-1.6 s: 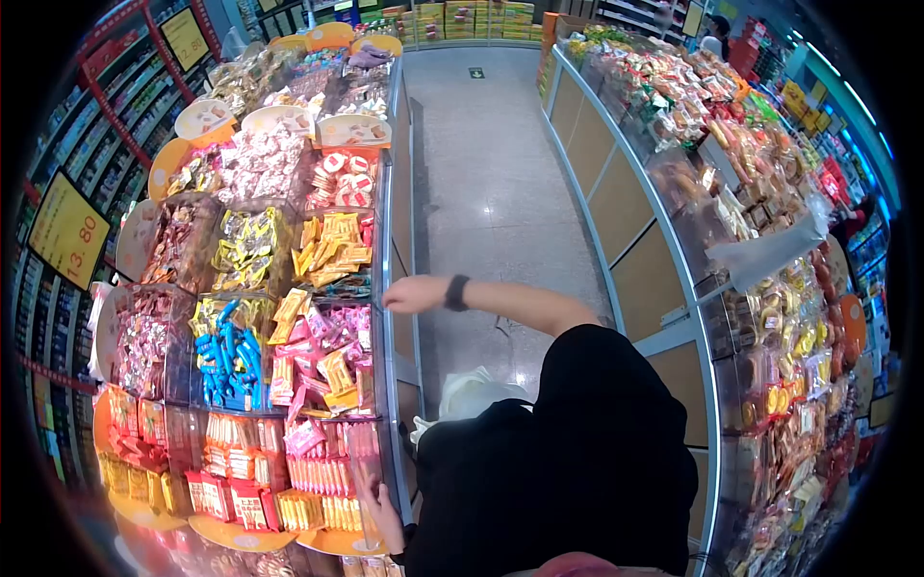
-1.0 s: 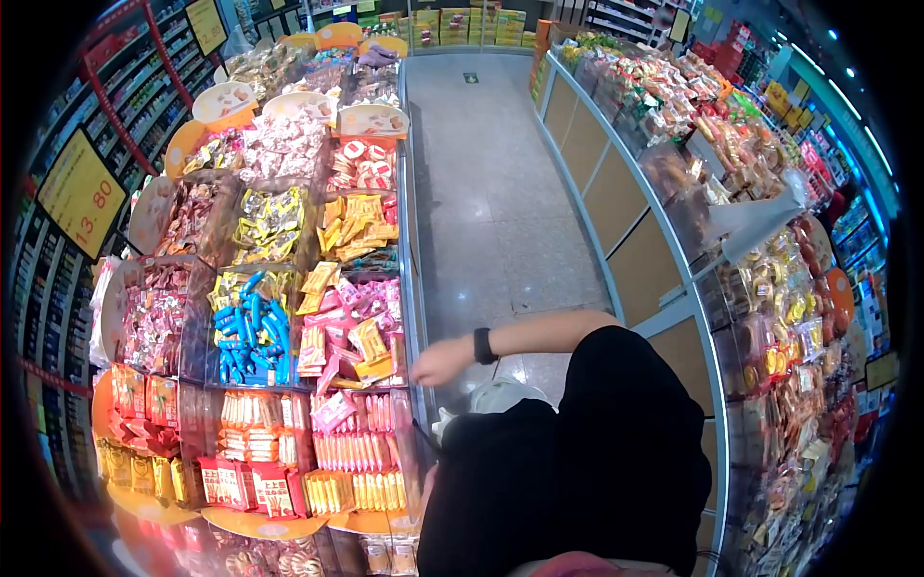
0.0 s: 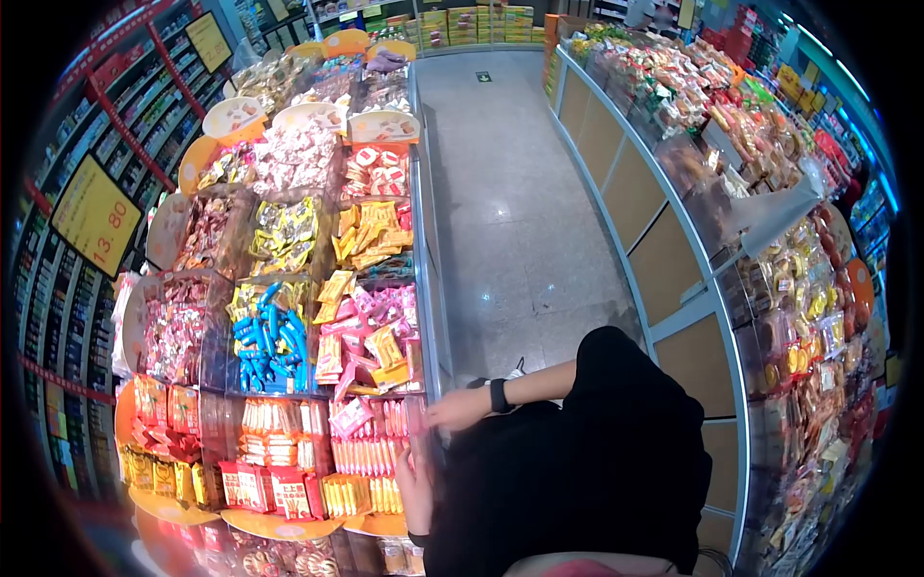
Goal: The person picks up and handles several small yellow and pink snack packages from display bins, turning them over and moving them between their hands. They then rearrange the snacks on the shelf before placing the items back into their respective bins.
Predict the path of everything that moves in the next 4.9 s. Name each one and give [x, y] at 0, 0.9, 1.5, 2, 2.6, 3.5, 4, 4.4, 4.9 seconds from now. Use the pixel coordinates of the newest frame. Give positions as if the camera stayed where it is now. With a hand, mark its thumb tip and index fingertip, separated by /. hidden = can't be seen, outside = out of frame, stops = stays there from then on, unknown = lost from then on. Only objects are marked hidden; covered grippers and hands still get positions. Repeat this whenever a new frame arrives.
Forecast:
right hand: [444, 425]/[436, 422] [415, 430]/[405, 421] [413, 424]/[407, 421] [415, 422]/[409, 419] [417, 418]/[410, 415] [410, 422]/[407, 417] stops

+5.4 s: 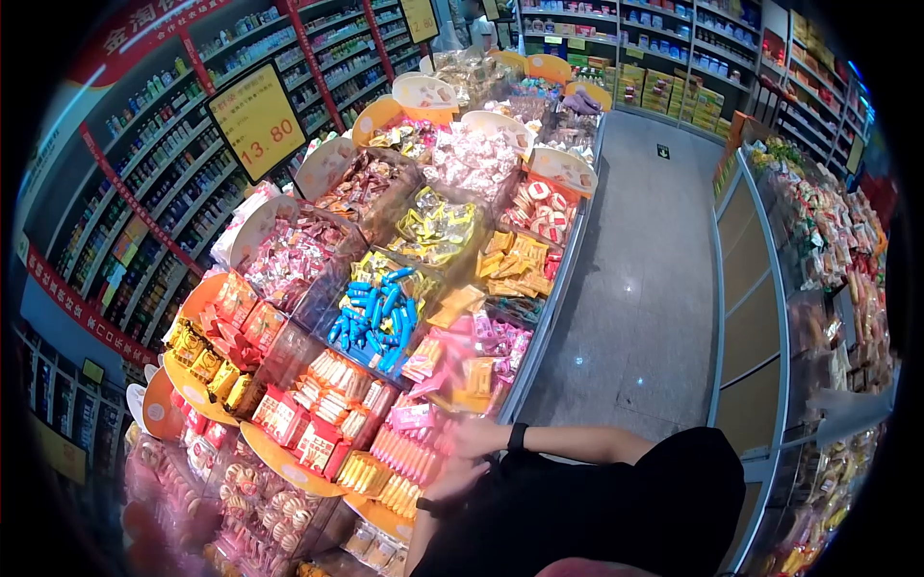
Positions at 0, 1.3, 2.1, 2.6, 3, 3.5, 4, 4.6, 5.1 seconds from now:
left hand: [487, 461]/[486, 445] [485, 460]/[484, 446] [485, 460]/[482, 444] [495, 449]/[496, 438] [490, 449]/[491, 438] [481, 449]/[484, 439] [470, 445]/[478, 444] [476, 446]/[485, 450] [476, 456]/[481, 445]

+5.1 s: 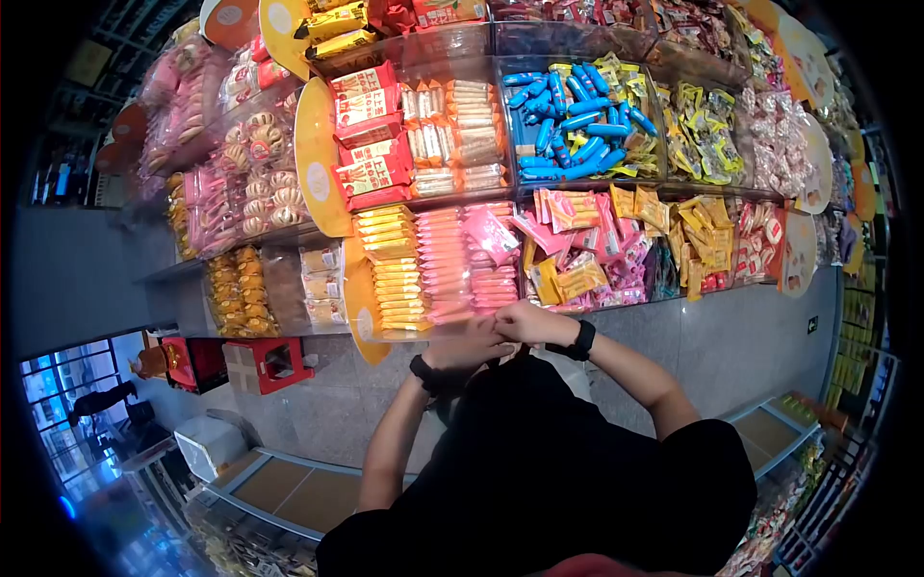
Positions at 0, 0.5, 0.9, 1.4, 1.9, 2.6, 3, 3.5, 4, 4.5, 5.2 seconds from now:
pink snack packet: [491, 234] [491, 234] [491, 234] [491, 234] [492, 231] [473, 234] [454, 279] hidden hidden hidden hidden
pink and yellow snack packet: [540, 234] [540, 234] [540, 234] [540, 234] [540, 234] [540, 234] [540, 234] [540, 234] [536, 227] [460, 280] [453, 289]
left hand: [498, 351]/[513, 346] [498, 348]/[513, 346] [506, 347]/[513, 343] [440, 332]/[435, 336] [433, 315]/[445, 304] [435, 320]/[441, 315] [422, 322]/[434, 317] [446, 310]/[443, 302] [448, 315]/[448, 308] [455, 329]/[465, 310] [442, 323]/[441, 313]
right hand: [495, 322]/[505, 334] [496, 317]/[511, 331] [499, 316]/[508, 332] [498, 302]/[504, 296] [487, 248]/[482, 218] [483, 251]/[477, 240] [465, 291]/[463, 281] [457, 306]/[458, 302] [545, 231]/[545, 226] [477, 277]/[475, 277] [475, 284]/[476, 281]

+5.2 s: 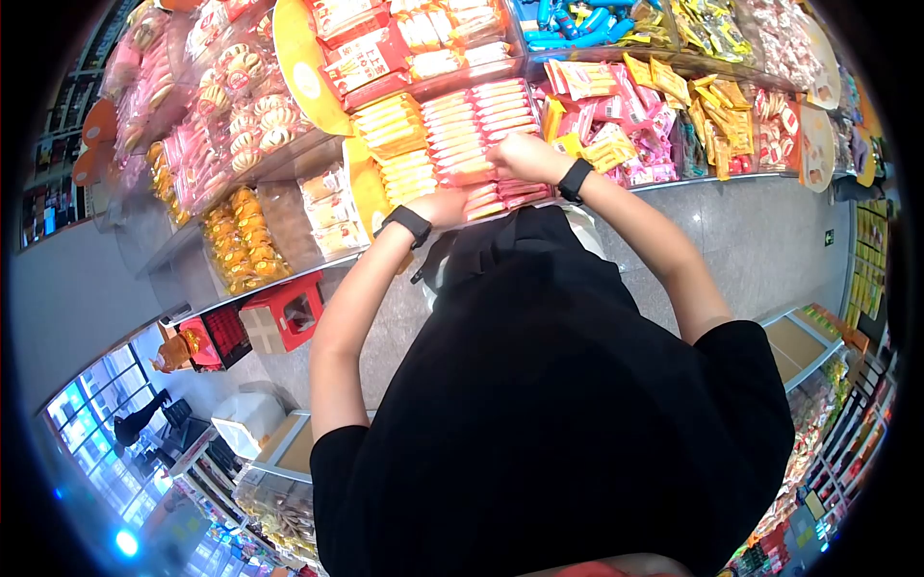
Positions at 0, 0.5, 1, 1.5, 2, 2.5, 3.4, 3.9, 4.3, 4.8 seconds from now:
left hand: [467, 213]/[464, 204] [466, 202]/[472, 181] [482, 207]/[475, 203] [496, 162]/[501, 149] [506, 165]/[503, 156] [513, 144]/[513, 137] [505, 137]/[509, 134] [508, 134]/[508, 134] [514, 143]/[512, 132] [513, 156]/[511, 135]
right hand: [498, 162]/[499, 159] [487, 175]/[491, 170] [489, 171]/[499, 164] [529, 137]/[526, 130] [534, 162]/[530, 158] [541, 179]/[543, 178] [523, 158]/[523, 155] [533, 158]/[530, 157] [517, 164]/[519, 163] [518, 164]/[519, 160]

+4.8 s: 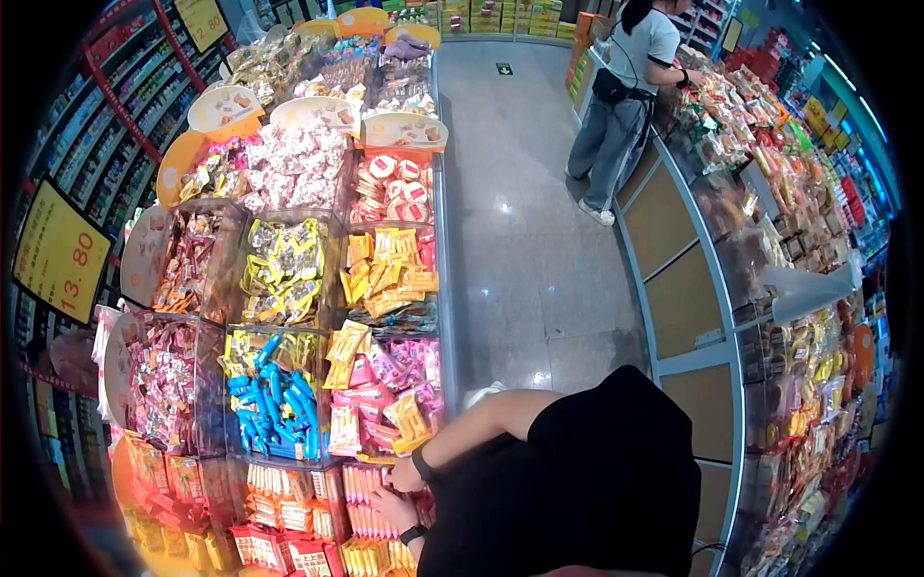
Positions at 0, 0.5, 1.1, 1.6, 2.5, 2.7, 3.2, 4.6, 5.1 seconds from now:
right hand: [409, 486]/[407, 482] [400, 486]/[393, 481] [394, 482]/[386, 478] [394, 485]/[386, 480] [392, 478]/[384, 477] stops

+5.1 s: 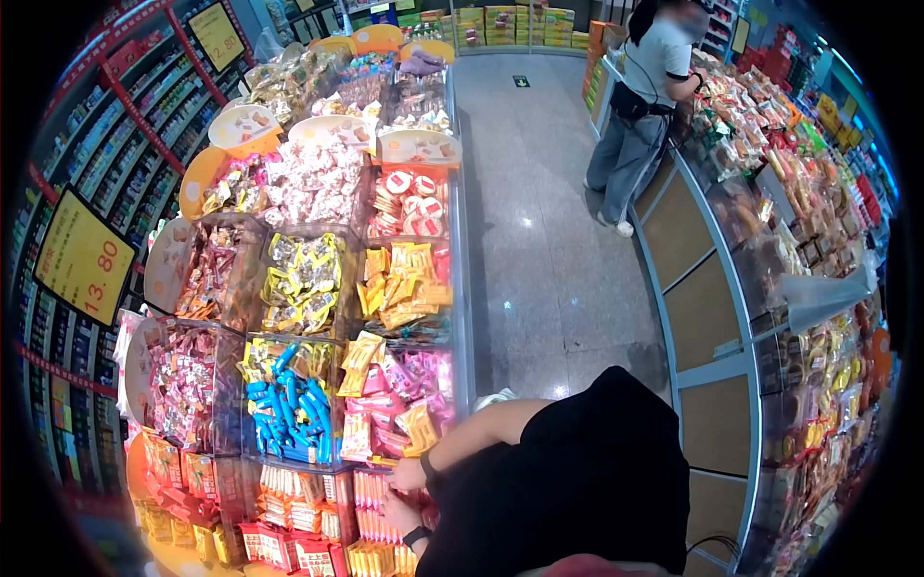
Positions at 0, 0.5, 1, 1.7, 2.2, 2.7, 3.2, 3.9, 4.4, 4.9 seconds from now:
small stack of pink snack packets: [357, 436] [357, 436] [357, 436] [356, 442] [360, 440] [360, 442] [355, 444] [412, 496] [411, 487] hidden
left hand: [410, 490]/[392, 489] [405, 491]/[391, 489] [396, 499]/[386, 498] [400, 499]/[386, 499] [390, 506]/[380, 508] [383, 513]/[378, 516] [370, 535]/[369, 536] [415, 509]/[410, 512] [409, 502]/[397, 500] [415, 503]/[395, 501]
right hand: [397, 485]/[394, 479] [403, 487]/[401, 482] [397, 481]/[391, 481] [353, 435]/[337, 433] [367, 437]/[341, 433] [364, 442]/[343, 436] [364, 456]/[339, 443] [413, 493]/[392, 499] [408, 483]/[400, 485] [366, 438]/[350, 421]

